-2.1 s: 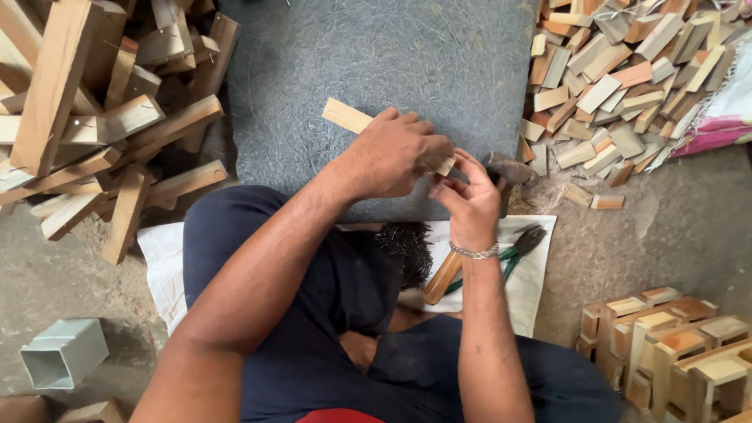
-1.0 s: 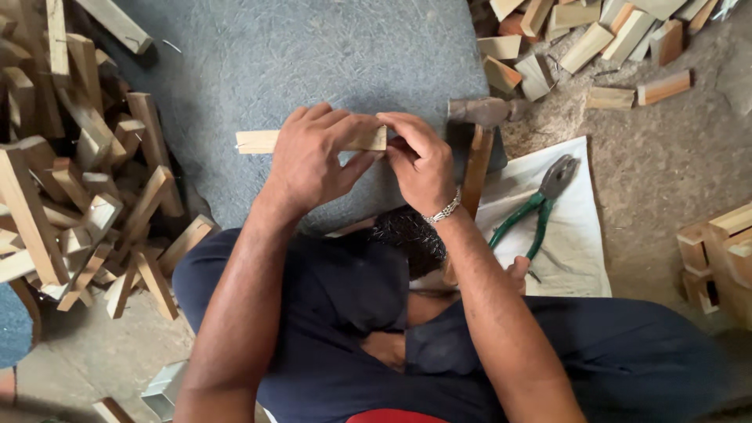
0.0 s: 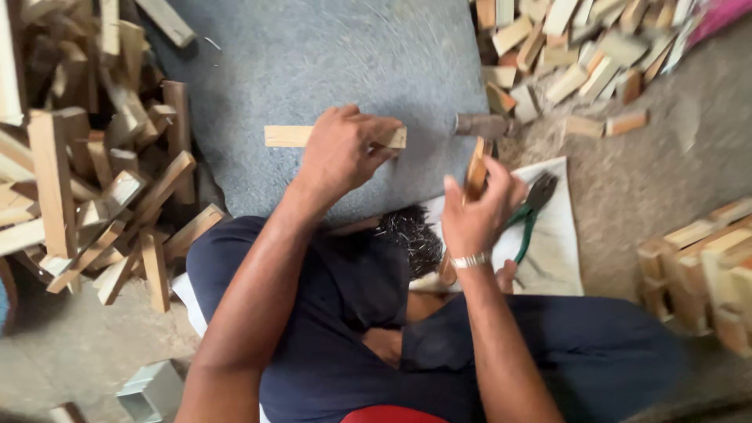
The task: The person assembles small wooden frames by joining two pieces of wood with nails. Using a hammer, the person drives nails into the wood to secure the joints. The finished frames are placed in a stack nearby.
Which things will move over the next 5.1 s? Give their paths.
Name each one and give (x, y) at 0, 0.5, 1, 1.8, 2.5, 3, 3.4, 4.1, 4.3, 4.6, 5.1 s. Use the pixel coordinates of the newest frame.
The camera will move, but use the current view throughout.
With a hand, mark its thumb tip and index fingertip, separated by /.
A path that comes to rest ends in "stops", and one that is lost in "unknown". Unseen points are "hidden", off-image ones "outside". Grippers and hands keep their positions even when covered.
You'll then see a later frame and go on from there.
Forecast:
hammer with wooden handle: (474, 182) (482, 205) (471, 178) (502, 184) (472, 208) stops
long pale wooden strip: (335, 136) (354, 127) (359, 116) (357, 129) (414, 129) (352, 131) (352, 127) (359, 132) (359, 137) stops
small reddish wooden block: (394, 157) hidden hidden hidden hidden hidden hidden (300, 158) (297, 149) (293, 142) hidden
small pale wooden block: hidden hidden hidden hidden hidden hidden (554, 105) (453, 170) (427, 160) stops
left hand: (393, 156)/(397, 127) (407, 134)/(399, 128) (407, 131)/(400, 126) (413, 119)/(399, 75) (378, 139)/(350, 80) (386, 143)/(383, 107) (383, 140)/(379, 98) (388, 143)/(388, 120) (383, 148)/(386, 138) (379, 156)/(383, 144) (402, 159)/(413, 127)
right hand: (453, 187)/(485, 168) (458, 249)/(464, 239) (450, 227)/(470, 207) (463, 216)/(472, 213) (465, 163)/(478, 146) (530, 97)/(533, 84) (569, 114)/(566, 116) (457, 182)/(465, 165) (431, 169)/(437, 152) (421, 157)/(443, 129) (416, 151)/(426, 117)

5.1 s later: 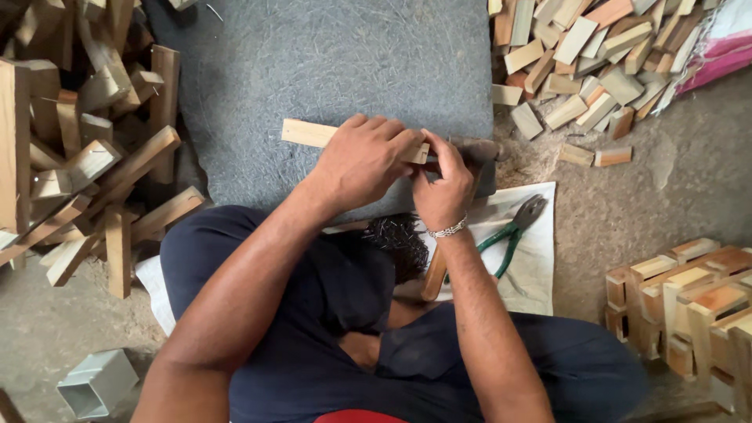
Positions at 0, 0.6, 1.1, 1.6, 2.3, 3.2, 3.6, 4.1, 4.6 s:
hammer with wooden handle: (449, 229) (449, 229) (449, 229) (449, 229) (449, 229) (724, 362) (487, 191) (489, 202) (487, 210)
long pale wooden strip: (355, 141) (339, 131) (338, 130) (338, 130) (344, 126) (365, 108) (363, 114) (366, 109) (361, 122)
small reddish wooden block: hidden hidden hidden hidden hidden (299, 108) (298, 113) (302, 109) (306, 87)
small pale wooden block: (421, 166) hidden hidden hidden hidden (430, 124) (430, 132) (432, 126) (431, 98)
left hand: (402, 168)/(416, 138) (405, 158)/(412, 127) (405, 157)/(413, 131) (407, 155)/(414, 127) (409, 154)/(420, 125) (419, 142)/(411, 48) (414, 140)/(401, 46) (416, 145)/(421, 83) (405, 139)/(409, 120)
right hand: (413, 160)/(428, 129) (418, 152)/(418, 121) (417, 151)/(418, 120) (415, 149)/(417, 119) (418, 151)/(426, 116) (626, 352)/(595, 323) (454, 239)/(473, 227) (458, 239)/(468, 240) (461, 232)/(464, 226)

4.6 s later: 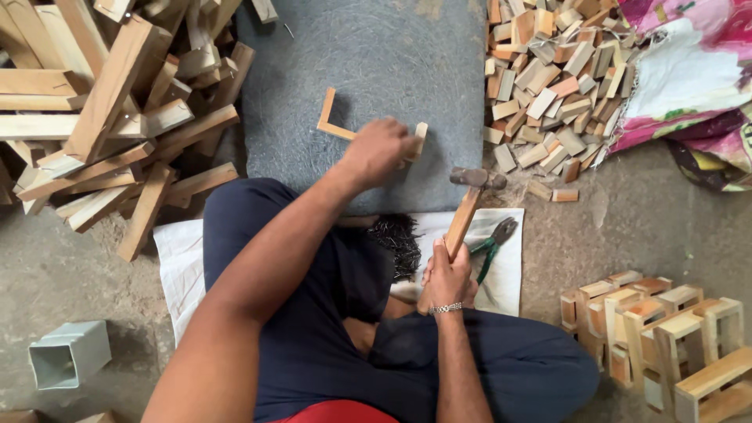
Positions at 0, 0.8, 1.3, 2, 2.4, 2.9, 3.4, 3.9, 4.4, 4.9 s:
hammer with wooden handle: (459, 226) (454, 224) (449, 224) (447, 226) (447, 228) (442, 225) stops
long pale wooden strip: (367, 141) (383, 108) (374, 137) (374, 137) (374, 137) (374, 137) (374, 137) (374, 137) hidden hidden
small reddish wooden block: (327, 106) (335, 106) (325, 125) (325, 125) (325, 125) (325, 125) (325, 125) (325, 125) (325, 125) (290, 111)
small pale wooden block: (419, 137) (429, 90) (425, 134) (425, 134) (425, 134) (425, 134) (425, 134) (427, 148) (417, 145) (403, 144)
long orange-toned wooden strip: hidden hidden hidden outside (285, 79) (385, 194) (422, 146) (370, 123) (360, 121) (349, 107)
left hand: (405, 155)/(411, 140) (343, 125)/(339, 101) (308, 123)/(299, 76) (167, 5)/(151, 6) (302, 127)/(323, 106) (403, 224)/(420, 209) (403, 161)/(410, 150) (344, 121)/(365, 114) (383, 127)/(398, 109) (377, 129)/(389, 118)
right hand: (439, 240)/(440, 238) (436, 235)/(434, 245) (423, 231)/(429, 233) (418, 232)/(428, 235) (433, 236)/(467, 228) (440, 236)/(433, 214) (442, 199)/(457, 188) (409, 146)/(424, 116) (409, 145)/(416, 124) (410, 146)/(415, 122)

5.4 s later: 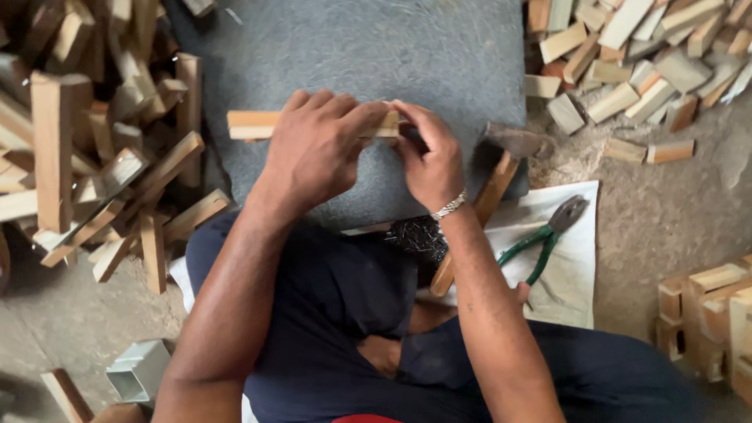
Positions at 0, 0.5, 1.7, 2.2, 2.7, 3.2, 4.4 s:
hammer with wooden handle: (486, 202) (486, 202) (486, 202) (497, 193) outside (492, 193) (492, 190)
long pale wooden strip: hidden (308, 118) (309, 143) (331, 123) (355, 122) (354, 127) (361, 117)
small reddish wooden block: hidden hidden (255, 143) (260, 146) (264, 149) hidden (406, 136)
long orange-toned wooden strip: (313, 123) (320, 124) (321, 127) (320, 115) (340, 116) (338, 126) (355, 108)
left hand: (361, 138)/(381, 107) (391, 144)/(391, 106) (384, 140)/(387, 108) (386, 125)/(387, 103) (392, 126)/(380, 64) (399, 138)/(374, 60) (340, 111)/(279, 55)
right hand: (397, 134)/(398, 99) (395, 137)/(395, 105) (407, 147)/(423, 112) (471, 218)/(469, 206) outside/(527, 412) (456, 234)/(477, 225) (394, 137)/(408, 102)

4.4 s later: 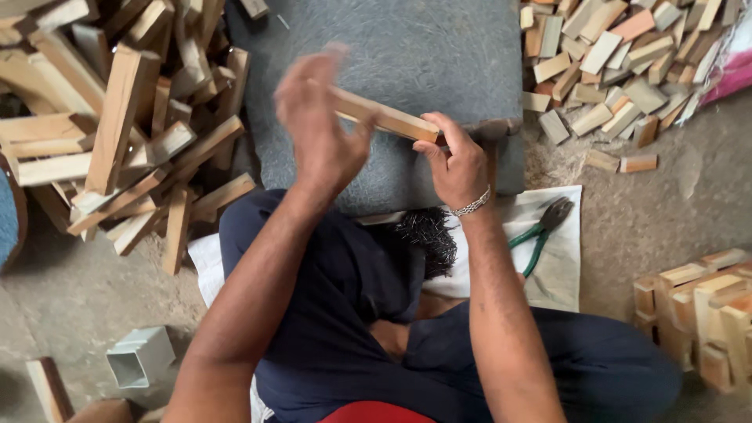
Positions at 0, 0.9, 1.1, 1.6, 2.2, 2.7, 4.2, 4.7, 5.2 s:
hammer with wooden handle: (486, 194) (486, 194) (486, 194) (486, 194) (486, 194) (486, 194) outside (513, 193) (499, 205)
long pale wooden strip: (378, 127) hidden hidden hidden hidden hidden hidden hidden (493, 136)
small reddish wooden block: (428, 141) (432, 129) (432, 130) (432, 133) (437, 126) (438, 127) hidden hidden (463, 59)
small pale wooden block: hidden hidden hidden hidden hidden hidden (334, 138) (335, 136) (462, 209)
long orange-toned wooden strip: (382, 115) (385, 128) (389, 128) (390, 128) (380, 129) (375, 132) (389, 128) (391, 127) (430, 138)
left hand: (373, 115)/(336, 59) (427, 128)/(418, 111) (425, 132)/(420, 115) (422, 132)/(417, 117) (430, 126)/(429, 112) (424, 128)/(420, 113) (416, 128)/(420, 119) (425, 132)/(424, 122) (435, 91)/(426, 83)
right hand: (414, 143)/(428, 115) (430, 130)/(447, 103) (430, 136)/(449, 103) (430, 135)/(448, 107) (434, 129)/(447, 108) (438, 123)/(438, 100) (494, 260)/(510, 250) (475, 237)/(487, 238) (462, 239)/(502, 224)

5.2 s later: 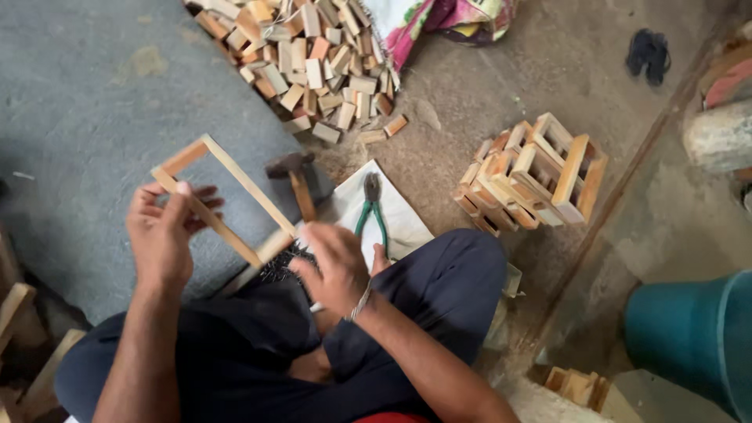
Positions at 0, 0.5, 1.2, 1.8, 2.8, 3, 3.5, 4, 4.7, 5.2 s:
long pale wooden strip: (250, 186) (346, 215) (568, 184) hidden hidden hidden hidden hidden hidden hidden
small reddish wooden block: (181, 156) (298, 160) hidden hidden hidden hidden hidden hidden hidden hidden
small pale wooden block: (275, 246) (347, 286) hidden hidden hidden hidden hidden hidden hidden hidden
long orange-toned wooden strip: (207, 217) (309, 229) (534, 174) hidden hidden hidden hidden hidden hidden hidden
long whitish wooden strip: hidden hidden hidden outside (260, 263) (268, 259) (286, 262) (200, 233) (191, 221) (217, 206)
small grayish wooden block: (325, 133) (325, 133) (325, 133) (325, 133) (325, 133) (325, 133) (325, 133) (324, 144) (341, 174) (312, 245)
left hand: (184, 187)/(176, 187) (230, 209)/(238, 200) (239, 214)/(235, 206) (48, 197)/(7, 196) (318, 286)/(307, 269) (321, 277)/(314, 269) (306, 276)/(299, 255) (227, 231)/(227, 227) (229, 221)/(227, 205) (243, 214)/(220, 206)
right hand: (295, 265)/(307, 233) (356, 262)/(349, 253) (534, 204)/(548, 194) (333, 263)/(335, 236) (313, 294)/(301, 265) (330, 273)/(317, 250) (347, 232)/(326, 245) (341, 147)/(341, 141) (342, 187)/(343, 167) (316, 253)/(314, 224)

